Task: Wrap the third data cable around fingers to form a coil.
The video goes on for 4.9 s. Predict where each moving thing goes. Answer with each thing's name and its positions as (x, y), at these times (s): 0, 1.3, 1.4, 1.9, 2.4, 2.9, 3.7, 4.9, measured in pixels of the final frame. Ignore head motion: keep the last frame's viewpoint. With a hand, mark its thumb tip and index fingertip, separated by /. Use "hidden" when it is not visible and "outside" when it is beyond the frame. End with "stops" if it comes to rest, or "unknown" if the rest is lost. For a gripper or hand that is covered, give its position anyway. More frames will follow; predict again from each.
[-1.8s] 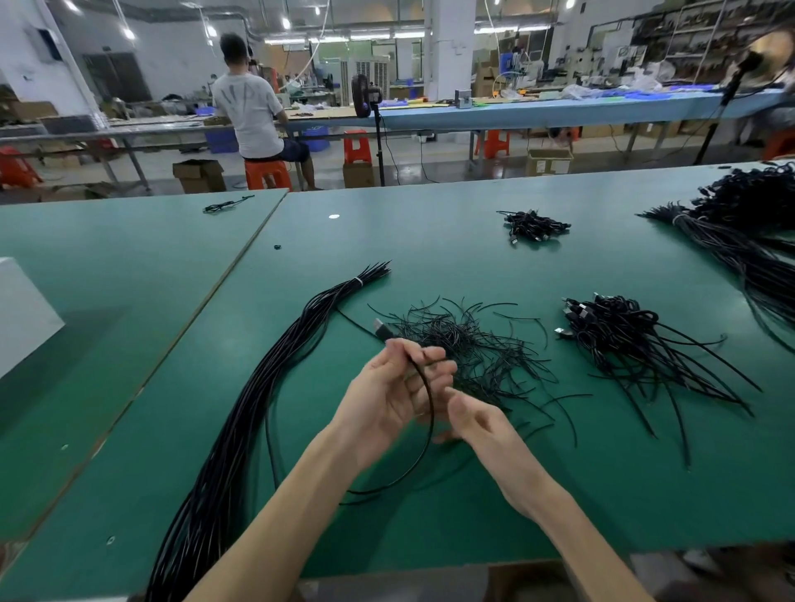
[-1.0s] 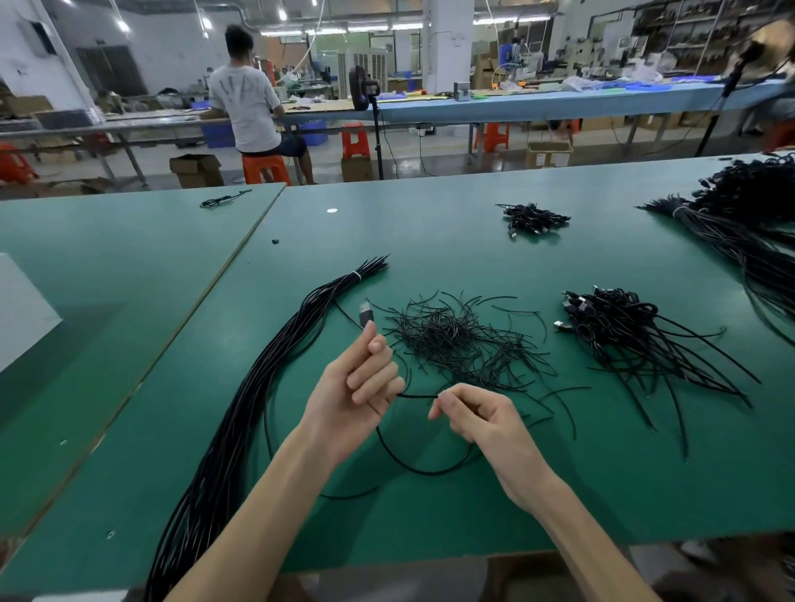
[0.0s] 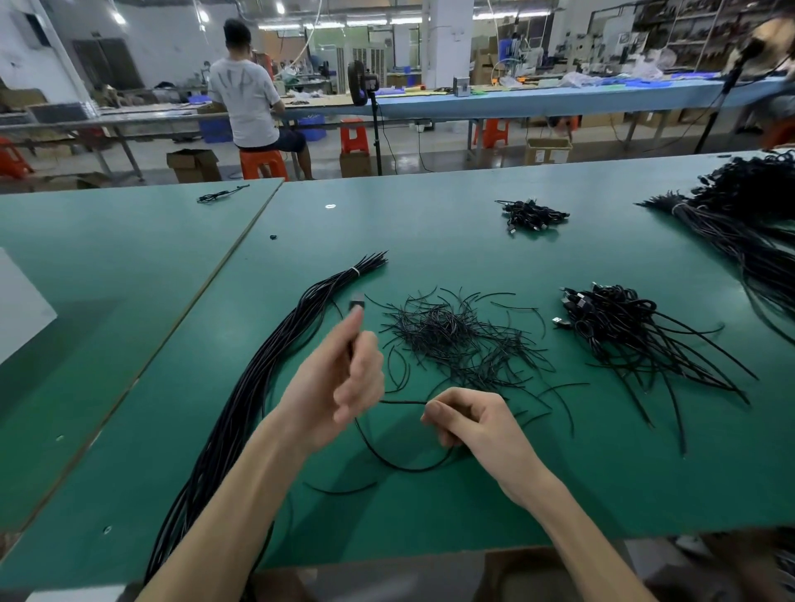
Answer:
black USB data cable: (400, 402) (415, 407) (413, 408) (430, 417) (391, 376) (403, 380) (405, 391) (398, 372)
left hand: (366, 313)/(366, 374) (371, 320)/(388, 356) (374, 317)/(382, 360) (449, 429)/(423, 435) (409, 399)/(402, 370) (389, 332)/(436, 345) (400, 335)/(423, 379) (413, 384)/(386, 447)
right hand: (426, 403)/(423, 420) (412, 425)/(407, 418) (413, 423)/(409, 416) (445, 434)/(421, 415) (425, 409)/(426, 393) (416, 417)/(404, 427) (424, 411)/(413, 392) (416, 417)/(415, 438)

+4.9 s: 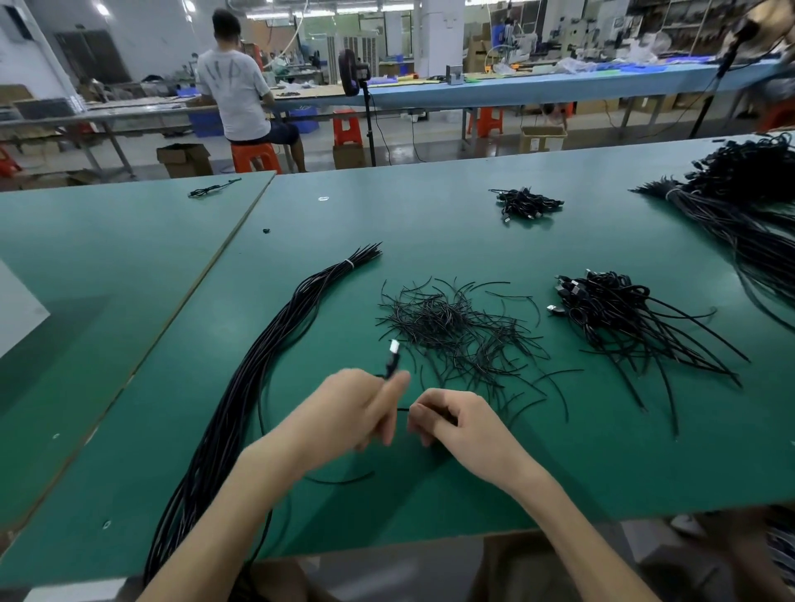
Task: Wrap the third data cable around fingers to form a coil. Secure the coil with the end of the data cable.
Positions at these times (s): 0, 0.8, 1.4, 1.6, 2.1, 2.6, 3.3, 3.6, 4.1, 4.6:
black USB data cable: (393, 362) (396, 362) (378, 360) (372, 374) (329, 369) (389, 353) (364, 370) (363, 361) (410, 398) (411, 388)
left hand: (406, 373)/(381, 437) (415, 357)/(429, 378) (358, 317)/(407, 315) (366, 329)/(412, 344) (307, 325)/(329, 317) (401, 356)/(425, 396) (341, 333)/(380, 333) (355, 327)/(365, 349) (408, 335)/(406, 376) (406, 336)/(418, 355)
right hand: (411, 406)/(410, 427) (428, 394)/(414, 359) (430, 392)/(415, 394) (453, 372)/(438, 377) (460, 370)/(443, 374) (440, 380)/(429, 380) (414, 409)/(402, 411) (411, 404)/(401, 397) (429, 384)/(430, 392) (424, 392)/(422, 393)

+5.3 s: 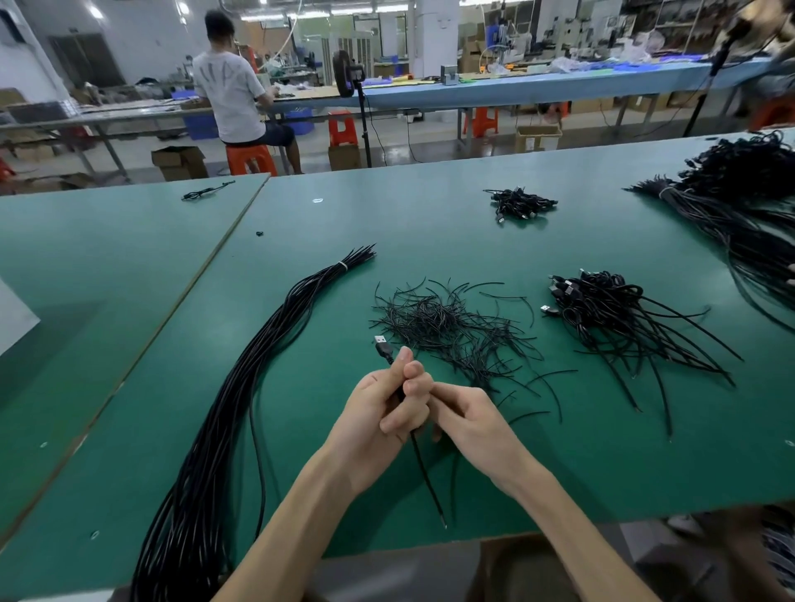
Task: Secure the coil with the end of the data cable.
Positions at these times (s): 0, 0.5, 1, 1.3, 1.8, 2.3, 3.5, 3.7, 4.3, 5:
black USB data cable: (399, 393) (415, 404) (409, 389) (408, 389) (406, 390) (405, 400) (407, 370) (417, 383) (395, 383) (391, 389)
left hand: (408, 349)/(413, 378) (421, 357)/(438, 384) (407, 342)/(428, 366) (409, 342)/(426, 368) (407, 341)/(418, 371) (415, 352)/(414, 392) (419, 368)/(420, 412) (408, 362)/(408, 408) (401, 390)/(406, 405) (400, 401)/(398, 376)
right hand: (425, 395)/(401, 394) (426, 405)/(418, 424) (446, 367)/(405, 379) (430, 390)/(405, 381) (410, 405)/(410, 383) (409, 424)/(408, 408) (414, 412)/(408, 362) (412, 413)/(408, 363) stops

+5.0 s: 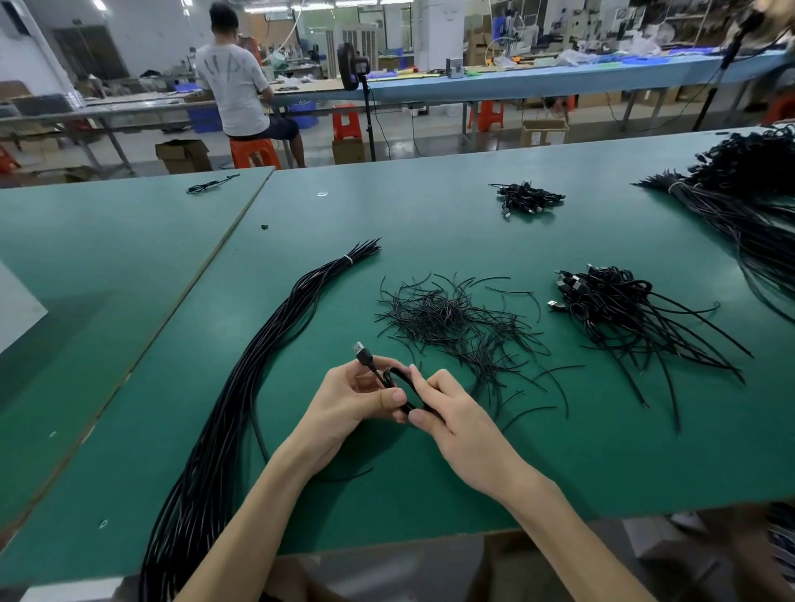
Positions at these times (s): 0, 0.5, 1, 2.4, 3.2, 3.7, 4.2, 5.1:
black USB data cable: (397, 382) (394, 387) (387, 380) (403, 389) (405, 391) (406, 391) (406, 391) (390, 366)
left hand: (407, 394)/(404, 369) (406, 390)/(400, 384) (408, 387)/(402, 388) (395, 383)/(394, 385) (396, 383)/(395, 387) (396, 384)/(396, 387) (396, 384)/(396, 387) (382, 364)/(381, 374)
right hand: (413, 406)/(411, 358) (397, 414)/(404, 369) (418, 407)/(404, 371) (484, 367)/(490, 373) (497, 371)/(502, 378) (490, 376)/(499, 379) (499, 367)/(499, 373) (396, 375)/(414, 375)

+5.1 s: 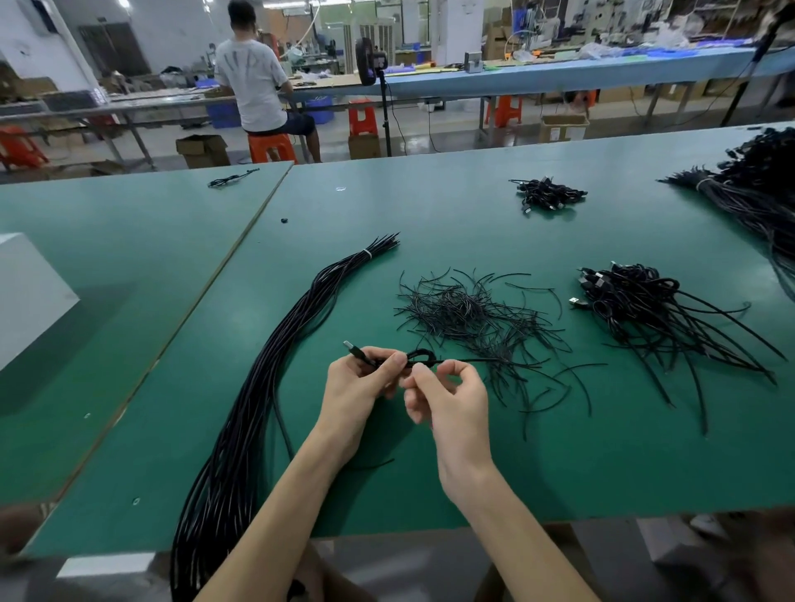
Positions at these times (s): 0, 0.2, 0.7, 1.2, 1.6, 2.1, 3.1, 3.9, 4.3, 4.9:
black USB data cable: (411, 359) (412, 357) (419, 364) (418, 365) (409, 365) (417, 370) (419, 382) (430, 387) stops
left hand: (403, 357)/(402, 367) (404, 357)/(405, 362) (412, 360)/(411, 369) (408, 360)/(407, 368) (400, 361)/(399, 369) (407, 363)/(407, 372) (413, 363)/(406, 379) (426, 377)/(419, 388) stops
right hand: (418, 367)/(436, 368) (417, 368)/(444, 365) (418, 378)/(419, 336) (410, 369)/(408, 353) (404, 375)/(405, 380) (414, 377)/(427, 391) (418, 390)/(418, 379) (440, 380)/(429, 376) (437, 377)/(429, 373) (442, 370)/(434, 360)

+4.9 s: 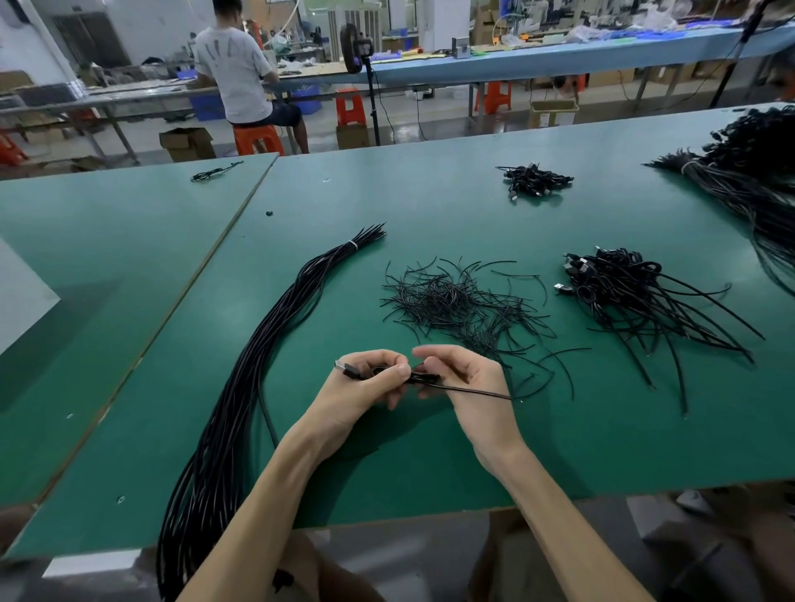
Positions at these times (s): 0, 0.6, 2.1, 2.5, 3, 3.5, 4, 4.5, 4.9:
black USB data cable: (415, 377) (416, 375) (410, 364) (379, 370) (387, 370) (386, 371) (392, 340) (385, 356) (404, 339)
thin black twist tie: hidden (418, 362) (414, 353) hidden hidden hidden (400, 342) (391, 352) (413, 340)
left hand: (410, 366)/(409, 379) (410, 366)/(407, 377) (402, 358)/(411, 361) (404, 365)/(409, 365) (407, 367)/(412, 367) (406, 364)/(413, 371) (392, 342)/(402, 339) (383, 335)/(386, 349) (396, 356)/(399, 324)
right hand: (426, 359)/(418, 349) (421, 364)/(424, 361) (485, 310)/(472, 308) (374, 338)/(406, 357) (404, 363)/(428, 346) (420, 364)/(421, 349) (408, 345)/(413, 350) (399, 355)/(405, 357) (415, 343)/(420, 351)

